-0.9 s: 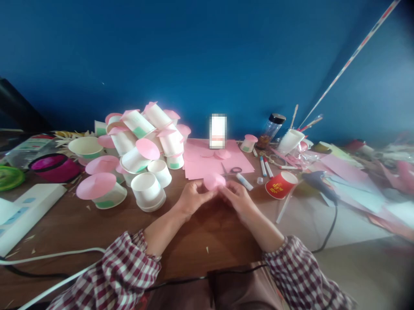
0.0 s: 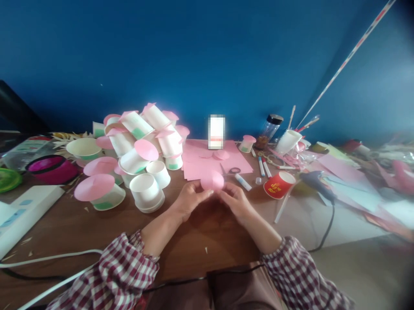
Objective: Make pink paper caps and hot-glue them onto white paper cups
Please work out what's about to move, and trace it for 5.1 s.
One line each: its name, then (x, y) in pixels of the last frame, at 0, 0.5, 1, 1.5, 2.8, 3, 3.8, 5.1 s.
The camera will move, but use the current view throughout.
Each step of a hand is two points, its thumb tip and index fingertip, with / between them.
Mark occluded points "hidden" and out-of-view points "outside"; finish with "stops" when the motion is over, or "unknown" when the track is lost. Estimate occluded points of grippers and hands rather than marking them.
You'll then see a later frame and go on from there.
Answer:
pink paper cap: (212, 181) (210, 181) (212, 181) (210, 183) (214, 181) (217, 180) hidden (221, 154)
pink paper cap: (205, 154) (205, 154) (205, 154) (205, 154) (205, 154) (205, 154) hidden (219, 178)
left hand: (215, 190)/(215, 186) (215, 187)/(216, 187) (217, 190)/(217, 187) (216, 189)/(216, 189) (217, 191)/(217, 191) (217, 193)/(217, 187) (214, 191)/(215, 190) (219, 177)/(215, 181)
right hand: (216, 190)/(216, 192) (215, 191)/(214, 194) (216, 189)/(215, 191) (215, 191)/(212, 192) (219, 188)/(217, 187) (221, 181)/(221, 180) (209, 156)/(206, 152) (227, 167)/(224, 169)

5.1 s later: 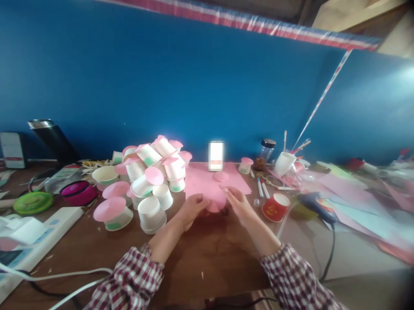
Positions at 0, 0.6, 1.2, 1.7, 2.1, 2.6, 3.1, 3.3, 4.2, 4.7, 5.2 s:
pink paper cap: (215, 201) (221, 204) (210, 228) stops
white and blue glue stick: (240, 204) (240, 204) (240, 204) (240, 201) (228, 199) (227, 220) (221, 223) (220, 226) stops
left hand: (215, 200)/(212, 204) (218, 208)/(218, 205) (215, 215)/(212, 213) (214, 213)/(212, 212) (210, 212)/(214, 212) (210, 220)/(214, 220) stops
right hand: (222, 191)/(220, 192) (226, 198)/(226, 198) (215, 214)/(217, 213) (241, 203)/(240, 198) (229, 202)/(226, 197) (223, 223)/(223, 218) (218, 226)/(219, 225) (217, 230)/(218, 227) (213, 232)/(212, 221) (210, 233)/(210, 219) (214, 231)/(214, 225)

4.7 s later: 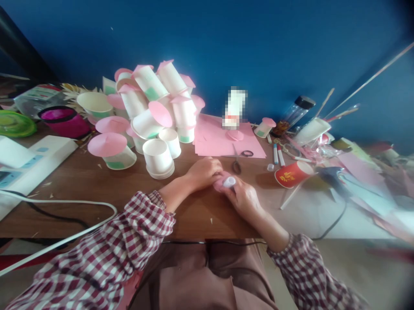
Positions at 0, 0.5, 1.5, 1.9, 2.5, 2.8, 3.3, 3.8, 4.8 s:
pink paper cap: (222, 183) (222, 183) (224, 182) (224, 184) (224, 182) (224, 183) (221, 177) (221, 176) (229, 157)
white and blue glue stick: (229, 182) (232, 182) (243, 180) (237, 185) (249, 174) (256, 160) (259, 150) (278, 147) (278, 147)
left hand: (223, 177)/(223, 177) (223, 176)/(222, 178) (222, 176)/(221, 179) (223, 176)/(222, 178) (222, 176)/(224, 175) (222, 176)/(222, 170) (223, 169)/(221, 172) (221, 168)/(222, 166) (225, 161)/(220, 162)
right hand: (222, 187)/(222, 174) (227, 185)/(226, 180) (241, 179)/(237, 179) (230, 187)/(229, 183) (245, 174)/(244, 171) (253, 162)/(254, 158) (254, 153)/(258, 149) (228, 173)/(232, 173) (238, 160)/(238, 162)

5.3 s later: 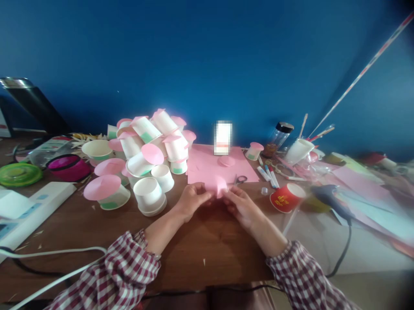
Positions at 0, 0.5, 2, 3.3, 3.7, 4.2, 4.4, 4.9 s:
pink paper cap: (217, 187) (216, 186) (215, 186) (217, 187) (223, 184) (228, 160) stops
left hand: (216, 192)/(212, 193) (217, 192)/(215, 193) (219, 191)/(210, 178) (221, 197)/(210, 179) (220, 198)/(210, 175) (218, 199)/(211, 178) (217, 198)/(217, 185) (211, 191)/(209, 181)
right hand: (223, 190)/(225, 192) (223, 189)/(224, 193) (220, 194)/(226, 188) (221, 193)/(224, 184) (229, 182)/(231, 175) (232, 155)/(237, 150) (229, 154)/(233, 149) (198, 165)/(201, 165)

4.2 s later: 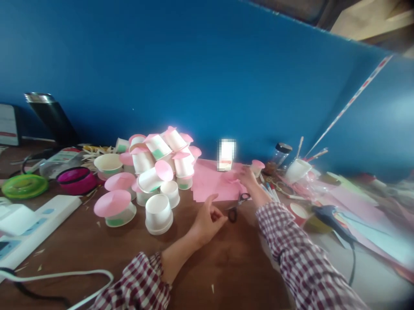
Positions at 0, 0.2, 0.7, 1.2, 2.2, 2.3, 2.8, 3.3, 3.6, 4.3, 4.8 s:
slit pink paper circle: hidden hidden hidden hidden (229, 213) (231, 220) (226, 231) (226, 232) (225, 236) stops
white and blue glue stick: (266, 192) (266, 192) (266, 192) (266, 192) (266, 192) (266, 192) (266, 192) (266, 192) (266, 192) (257, 210) (246, 233)
left hand: (225, 218)/(218, 195) (225, 216)/(223, 203) (219, 209)/(216, 198) (218, 207)/(217, 198) (222, 206)/(219, 206) (227, 210)/(222, 209) (227, 222)/(225, 210) (218, 228)/(222, 222) (219, 228)/(225, 224) (220, 228)/(222, 227) (222, 229)/(222, 230)
right hand: (236, 172)/(240, 167) (234, 172)/(237, 166) (204, 181)/(206, 181) (202, 180)/(207, 179) unknown

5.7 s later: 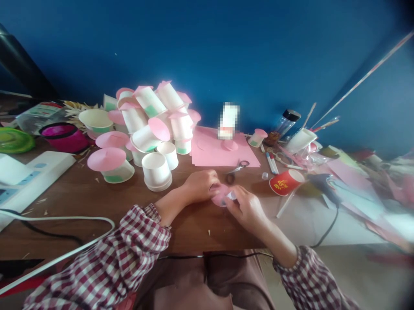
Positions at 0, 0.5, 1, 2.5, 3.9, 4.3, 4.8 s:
slit pink paper circle: (221, 195) (220, 195) (221, 195) (221, 195) (222, 192) (224, 189) (220, 177)
white and blue glue stick: (229, 197) (228, 196) (236, 193) (233, 195) (248, 167) (254, 163) (260, 159)
left hand: (220, 189)/(219, 188) (221, 191)/(218, 190) (219, 192)/(218, 189) (220, 192)/(217, 190) (219, 190)/(220, 183) (221, 185)/(224, 178) (218, 167)/(215, 159)
right hand: (226, 198)/(228, 198) (222, 199)/(223, 195) (234, 192)/(233, 194) (231, 195)/(231, 196) (249, 168)/(251, 165) (251, 157)/(252, 155) (233, 168)/(231, 174)

